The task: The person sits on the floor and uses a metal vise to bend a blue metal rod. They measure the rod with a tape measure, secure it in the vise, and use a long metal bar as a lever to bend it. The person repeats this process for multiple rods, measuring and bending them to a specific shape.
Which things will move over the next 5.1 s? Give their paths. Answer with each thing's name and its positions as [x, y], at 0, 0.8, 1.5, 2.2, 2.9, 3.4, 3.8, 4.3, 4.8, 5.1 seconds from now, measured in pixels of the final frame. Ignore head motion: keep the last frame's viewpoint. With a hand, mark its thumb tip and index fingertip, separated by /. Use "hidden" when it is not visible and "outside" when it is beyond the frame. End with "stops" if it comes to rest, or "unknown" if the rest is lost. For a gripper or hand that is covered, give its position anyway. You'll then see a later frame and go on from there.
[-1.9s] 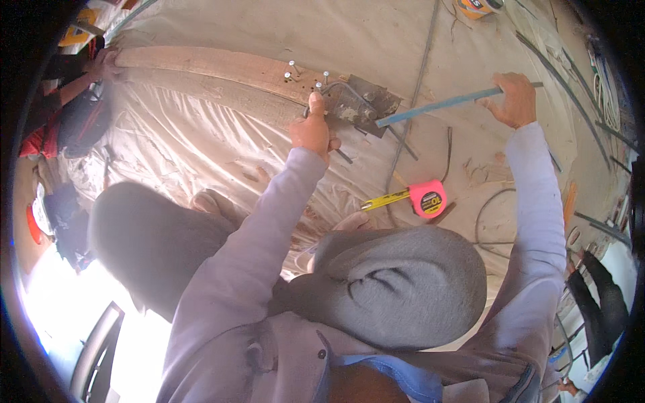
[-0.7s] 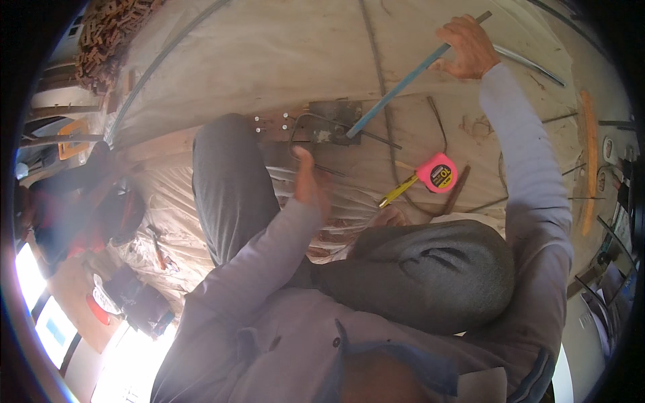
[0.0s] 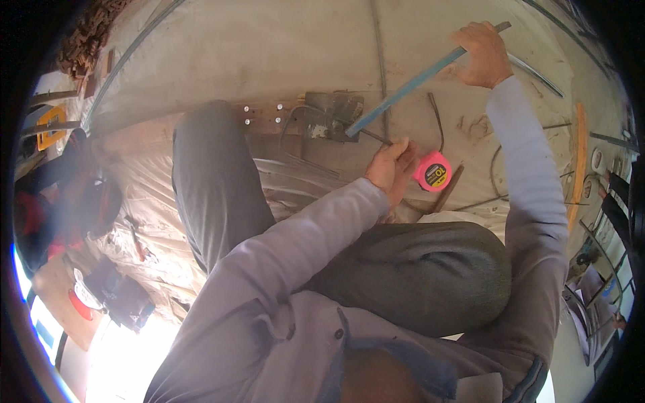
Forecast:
blue metal lever bar: [423, 77] [426, 108] [418, 150] [417, 146] [423, 159] [425, 147] [430, 142] [425, 145] [428, 156] [429, 160]
bent steel rod loop: [314, 109] [317, 128] [314, 139] [319, 140] [317, 143] [318, 137] stops
left hand: [402, 140]/[401, 145] [404, 179]/[396, 180] [354, 176]/[379, 190] [354, 208]/[373, 187] [353, 211]/[371, 198] [350, 205]/[366, 195] [350, 205]/[366, 196] [350, 204]/[367, 194] [351, 207]/[369, 197] [352, 205]/[370, 191]
right hand: [441, 68]/[453, 37] [455, 99]/[464, 70] [450, 153]/[463, 137] [452, 147]/[462, 130] [458, 162]/[469, 151] [461, 148]/[472, 133] [463, 142]/[476, 123] [463, 144]/[475, 126] [476, 164]/[489, 152] [477, 169]/[492, 155]

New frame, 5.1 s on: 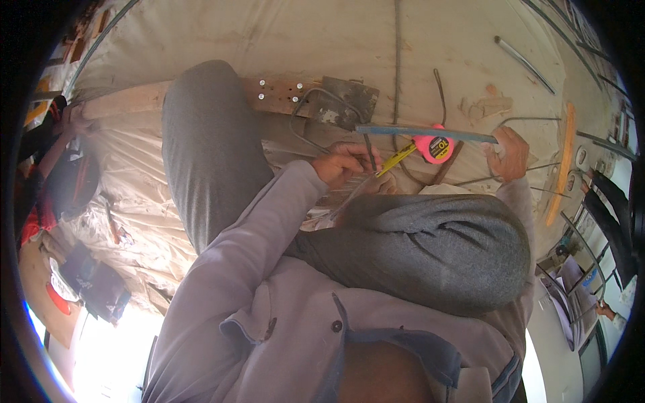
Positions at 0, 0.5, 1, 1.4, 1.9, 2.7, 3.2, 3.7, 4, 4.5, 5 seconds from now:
blue metal lever bar: [435, 132] [434, 125] [431, 138] [431, 144] [424, 149] [423, 147] [416, 152] [415, 158] [413, 155] [418, 148] [423, 147]
bent steel rod loop: [332, 96] [332, 96] [335, 97] [342, 105] [339, 102] stops
left hand: [358, 169]/[378, 156] [359, 170]/[377, 158] [357, 169]/[374, 157] [355, 173]/[369, 162] [356, 173]/[367, 164] [347, 150]/[364, 139] [345, 153]/[359, 144] [349, 153]/[358, 143] [346, 151]/[358, 140] [345, 148]/[355, 140] [347, 151]/[361, 145]
right hand: [483, 144]/[495, 133] [478, 134]/[487, 120] [475, 153]/[488, 146] [479, 151]/[487, 150] [474, 167]/[477, 167] [465, 171]/[469, 172] [459, 178]/[462, 179] [453, 189]/[458, 188] [450, 197]/[454, 196] [462, 172]/[467, 171] [471, 169]/[476, 171]

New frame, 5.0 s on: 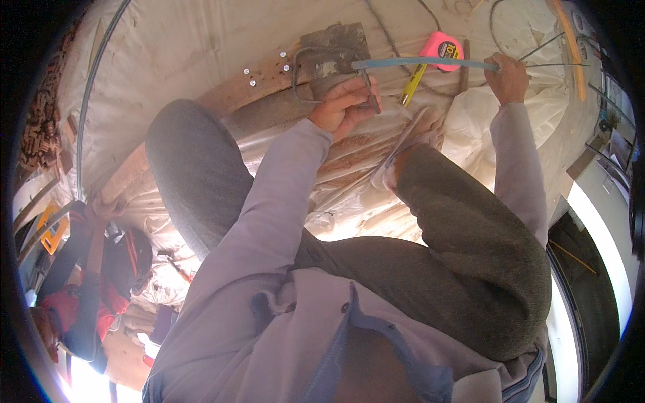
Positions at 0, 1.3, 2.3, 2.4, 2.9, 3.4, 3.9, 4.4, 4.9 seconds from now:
blue metal lever bar: [431, 60] [433, 81] [439, 96] [447, 99] [430, 93] [426, 92] [422, 95] [413, 103] [427, 111]
left hand: [363, 95]/[372, 83] [362, 92]/[370, 78] [373, 126]/[340, 118] [368, 110]/[318, 98] [369, 90]/[352, 93] [360, 101]/[332, 90] [362, 96]/[358, 98] [355, 104]/[352, 106] [349, 91]/[342, 89]
right hand: [488, 63]/[492, 62] [485, 98]/[489, 97] [474, 114]/[491, 119] [476, 122]/[494, 121] [463, 107]/[477, 107] [464, 113]/[475, 119] [460, 117]/[470, 124] [449, 134]/[460, 145] [462, 134]/[470, 138]

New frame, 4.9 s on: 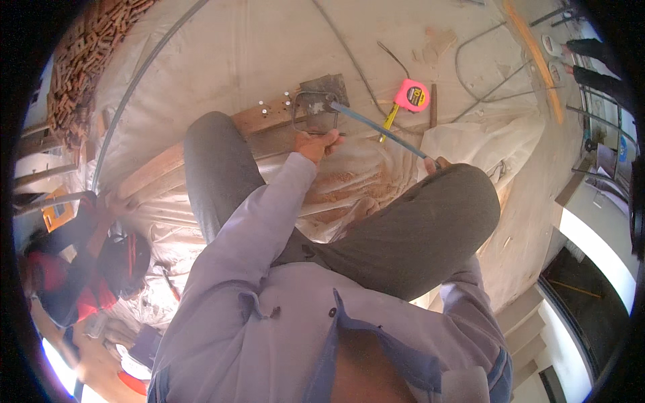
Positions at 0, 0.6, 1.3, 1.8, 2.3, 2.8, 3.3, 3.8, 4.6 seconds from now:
blue metal lever bar: [385, 132] [411, 166] stops
bent steel rod loop: [315, 100] [329, 102] [284, 58] [303, 138] [317, 136] [318, 108] [321, 108] stops
left hand: [335, 129]/[331, 129] [304, 115]/[311, 120] [251, 89]/[267, 95] [272, 148]/[266, 132] [298, 132]/[314, 134] [304, 116]/[310, 111] [305, 116]/[312, 117] [305, 120]/[298, 116] [310, 131]/[294, 110]
right hand: [430, 162]/[441, 167] [433, 208]/[435, 215] [363, 105]/[362, 84] [338, 93]/[325, 86] [337, 131]/[335, 129] [338, 113]/[336, 103] [342, 111]/[344, 109] [341, 111]/[336, 115] [348, 111]/[345, 115]

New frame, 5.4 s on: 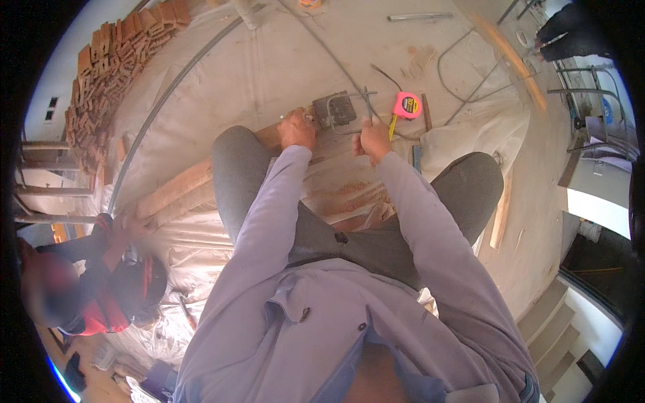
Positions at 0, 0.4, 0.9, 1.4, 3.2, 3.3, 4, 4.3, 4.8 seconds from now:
bent steel rod loop: [349, 112] [344, 112] [343, 108] [337, 116] [352, 176] stops
left hand: [310, 119]/[304, 116] [306, 118]/[301, 115] [308, 116]/[297, 119] [305, 117]/[294, 119] [220, 132]/[207, 136] [220, 131]/[207, 134] [226, 134]/[209, 135] stops
right hand: [366, 117]/[361, 123] [360, 117]/[355, 126] [359, 113]/[358, 122] [352, 119]/[353, 132] [315, 115]/[326, 117] stops

